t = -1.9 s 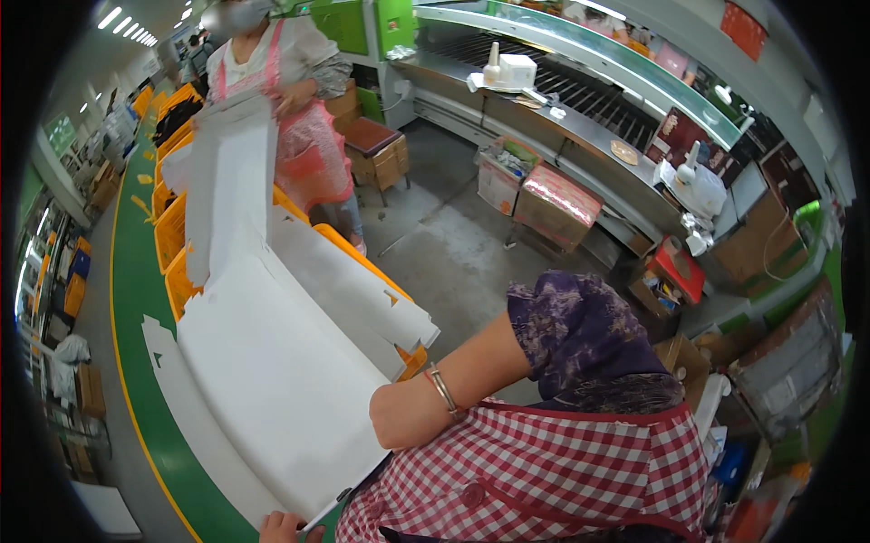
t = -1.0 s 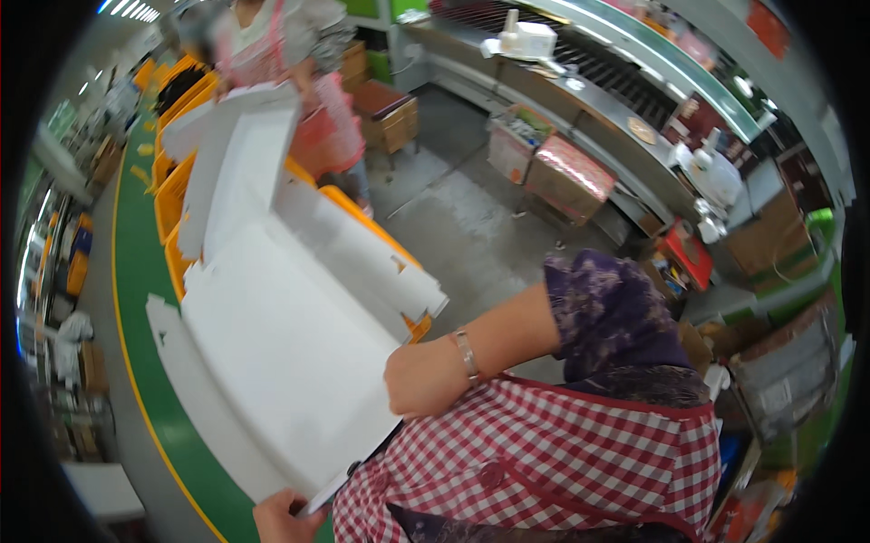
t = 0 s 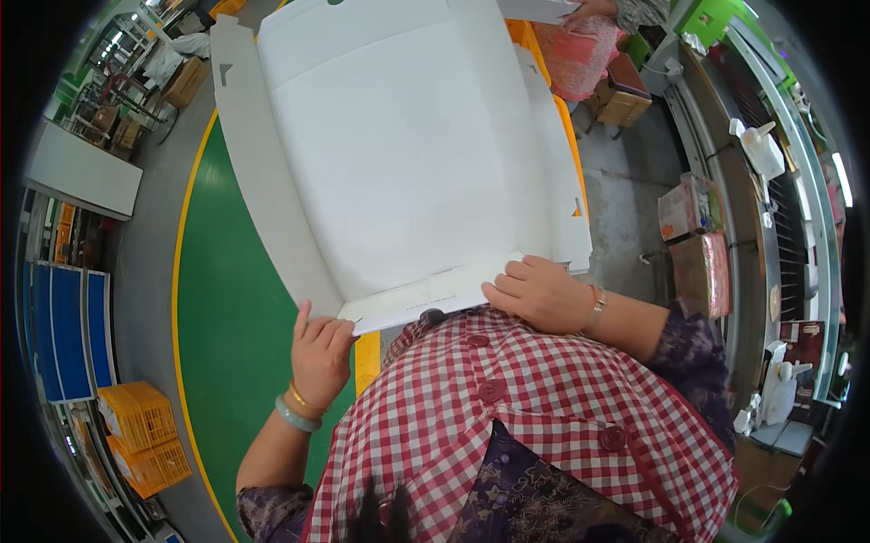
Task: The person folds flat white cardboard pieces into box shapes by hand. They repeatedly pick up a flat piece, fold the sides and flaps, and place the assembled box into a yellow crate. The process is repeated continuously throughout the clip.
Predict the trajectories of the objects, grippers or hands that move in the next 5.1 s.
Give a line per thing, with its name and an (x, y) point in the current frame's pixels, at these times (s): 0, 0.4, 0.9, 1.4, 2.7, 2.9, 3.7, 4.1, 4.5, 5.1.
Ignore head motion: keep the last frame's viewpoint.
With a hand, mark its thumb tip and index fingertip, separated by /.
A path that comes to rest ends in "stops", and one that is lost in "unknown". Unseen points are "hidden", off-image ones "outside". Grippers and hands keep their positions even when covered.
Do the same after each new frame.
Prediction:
white cardboard box: (394, 170) (369, 180) (382, 202) (383, 200) (354, 236) (415, 217) (537, 353) (551, 351) (565, 326) (561, 352)
left hand: (350, 335)/(350, 325) (344, 339)/(345, 329) (443, 302)/(437, 284) (455, 275)/(451, 273) (224, 214)/(242, 186) (264, 176)/(278, 143) (403, 288)/(394, 265) (323, 301)/(304, 248) (484, 318)/(480, 299) (540, 316)/(524, 307)
right hand: (508, 304)/(493, 293) (465, 304)/(454, 297) (501, 227)/(498, 221) (497, 224)/(494, 219) (603, 17)/(564, 9) (651, 51)/(627, 39) (621, 248)/(636, 197) (629, 279)/(631, 253) (621, 290)/(621, 263) (618, 330)/(615, 312)

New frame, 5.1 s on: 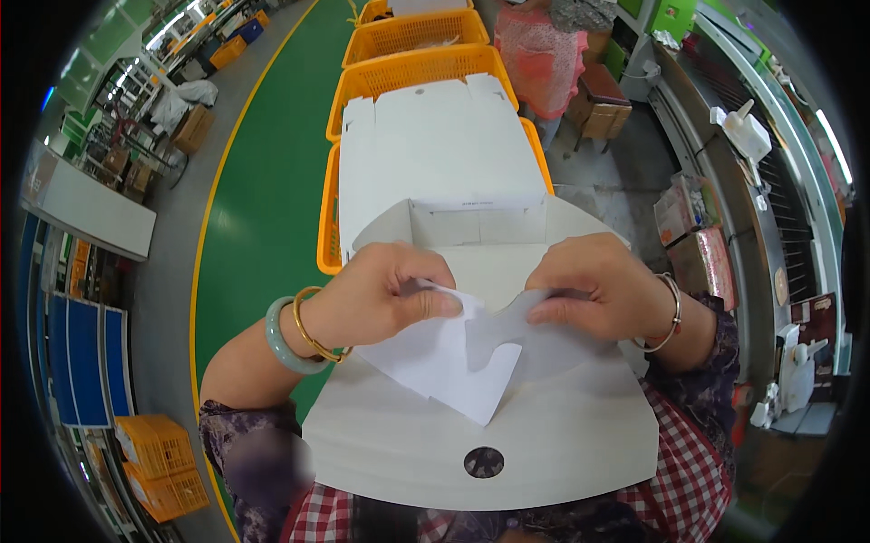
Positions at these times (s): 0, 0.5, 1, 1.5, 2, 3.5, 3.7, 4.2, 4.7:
white cardboard box: (483, 339) (471, 339) (462, 327) (449, 291) (435, 214) (438, 218) (463, 251) (428, 259) (399, 226)
left hand: (457, 308)/(447, 302) (442, 302)/(433, 299) (427, 324)/(414, 301) (331, 281)/(304, 270) (301, 212)/(301, 210) (337, 249)/(322, 203) (328, 250)/(320, 252) (240, 257)/(216, 276) (335, 312)/(304, 326)
right hand: (538, 317)/(535, 301) (523, 319)/(526, 298) (512, 299)/(516, 282) (570, 241)/(577, 207) (534, 139)/(537, 126) (503, 192)/(499, 138) (495, 193)/(512, 177) (461, 283)/(459, 245) (449, 303)/(451, 277)

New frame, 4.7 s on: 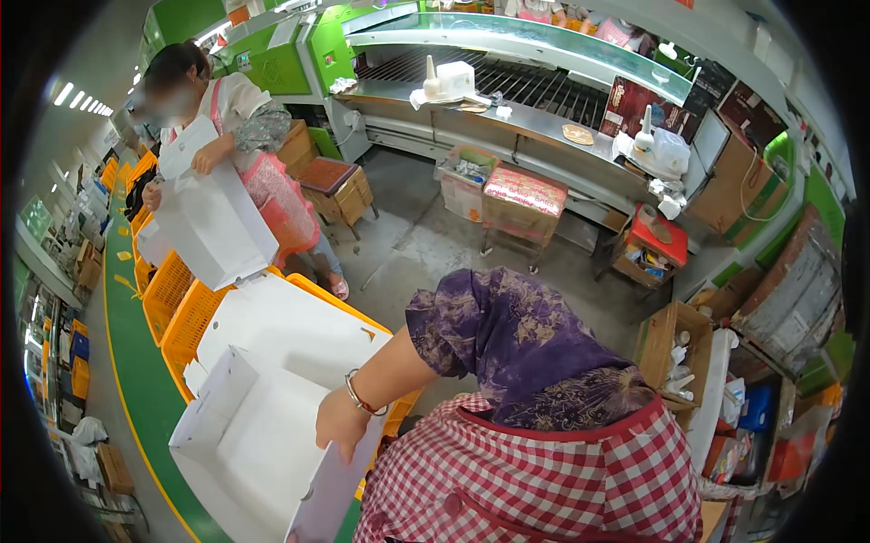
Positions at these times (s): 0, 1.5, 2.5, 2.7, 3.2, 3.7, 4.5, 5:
white cardboard box: (269, 455) (298, 448) (288, 441) (288, 444) (286, 444) (289, 441) (278, 433) (280, 432)
left hand: (294, 537)/outside (369, 512)/(354, 521) (364, 520)/(349, 523) (362, 524)/(350, 527) (354, 525)/(338, 529) (357, 528)/(353, 536) (340, 511)/(333, 511) (343, 511)/(342, 513)
right hand: (351, 466)/(338, 446) (379, 444)/(368, 425) (394, 442)/(393, 426) (394, 442)/(392, 426) (389, 440)/(388, 424) (385, 447)/(385, 429) (355, 415)/(354, 408) (357, 411)/(356, 405)

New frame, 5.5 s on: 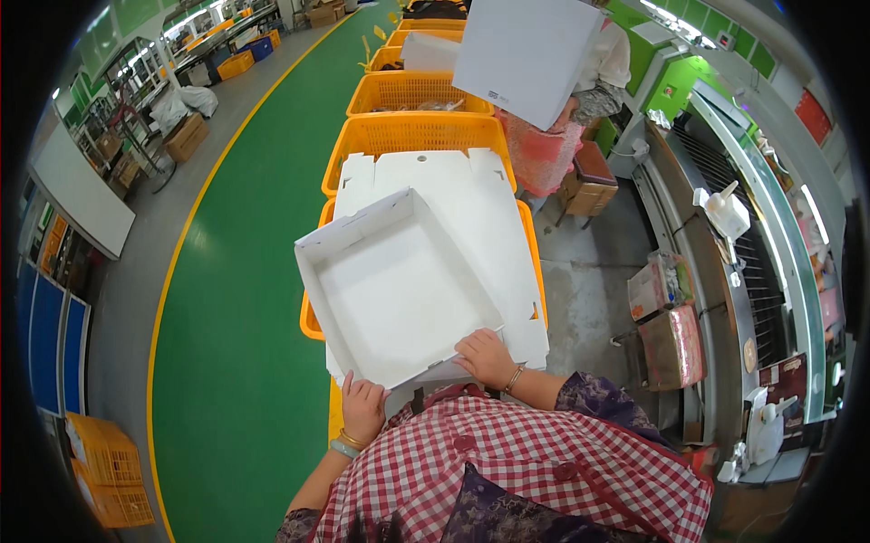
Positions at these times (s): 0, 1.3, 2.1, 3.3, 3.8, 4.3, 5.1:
white cardboard box: (397, 292) (324, 329) (382, 343) (389, 355) (395, 357) (394, 361) (389, 352)
left hand: (387, 393)/(381, 394) (310, 430)/(303, 422) (325, 412)/(315, 398) (295, 348)/(286, 336) (307, 282)/(308, 280) (299, 290)/(306, 287) (336, 403)/(326, 394)
right hand: (456, 363)/(459, 353) (427, 311)/(416, 299) (411, 214)/(413, 219) (418, 249)/(418, 251) (430, 250)/(430, 253) (432, 253)/(431, 252) (442, 247)/(441, 235)

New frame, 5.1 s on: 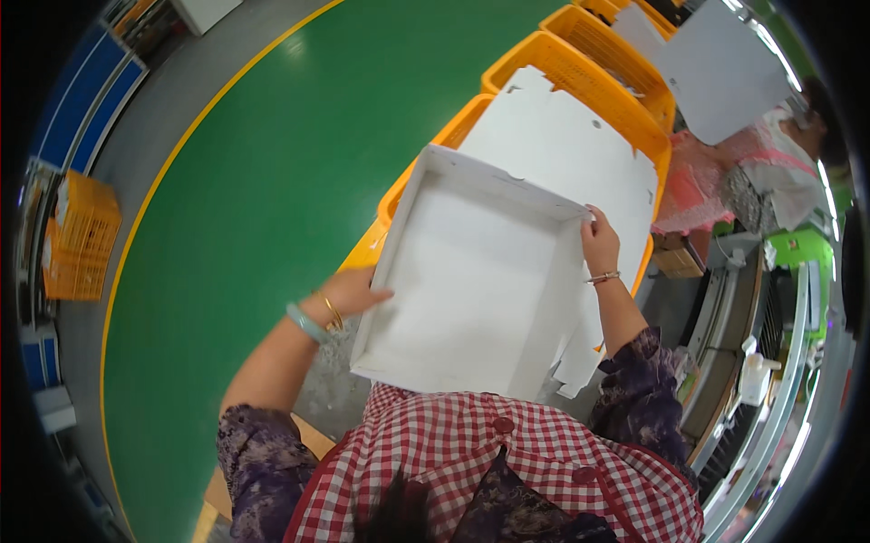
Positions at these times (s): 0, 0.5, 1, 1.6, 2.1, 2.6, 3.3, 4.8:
white cardboard box: (473, 278) (300, 278) (317, 299) (341, 311) stops
white cardboard box: (571, 163) (571, 163) (571, 163) (571, 163) (563, 229) (568, 238) (600, 241) (636, 371)
left hand: (390, 296)/(380, 278) (270, 368)/(267, 363) (302, 350)/(292, 353) (348, 306)/(351, 301) (419, 239)/(400, 224) (415, 226)/(396, 216) (491, 123)/(498, 114) (577, 406)/(574, 391)
right hand: (584, 221)/(588, 209) (500, 294)/(500, 274) (515, 344)/(515, 316) (508, 338)/(510, 312) (596, 339)/(607, 336) (613, 338)/(614, 326) (701, 288)/(705, 282) (606, 440)/(616, 435)

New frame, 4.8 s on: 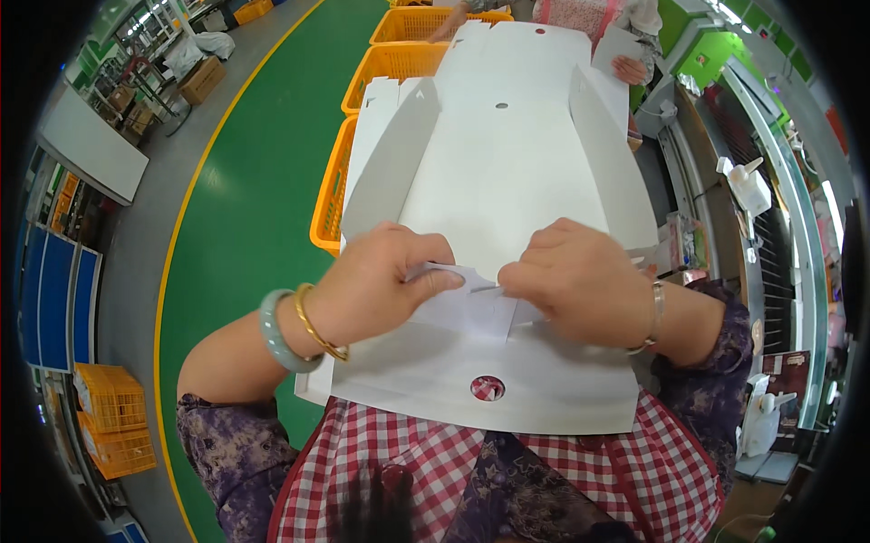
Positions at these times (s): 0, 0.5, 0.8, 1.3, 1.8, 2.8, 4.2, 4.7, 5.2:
white cardboard box: (496, 224) (431, 215) (374, 229) (338, 245) (377, 234) (374, 199) (362, 190) stops
left hand: (453, 287)/(442, 275) (374, 293)/(346, 287) (314, 317)/(305, 313) (316, 389)/(312, 361) (285, 327)/(265, 294) (365, 306)/(351, 311) (386, 279)/(377, 278) (386, 276)/(371, 272) (384, 283)/(369, 274)
right hand: (520, 305)/(524, 293) (522, 289)/(540, 277) (519, 300)/(535, 281) (523, 301)/(516, 282) (502, 249)/(482, 229) (463, 260)/(464, 254) (458, 214)/(473, 204) (456, 218)/(472, 209) (456, 221)/(473, 213)

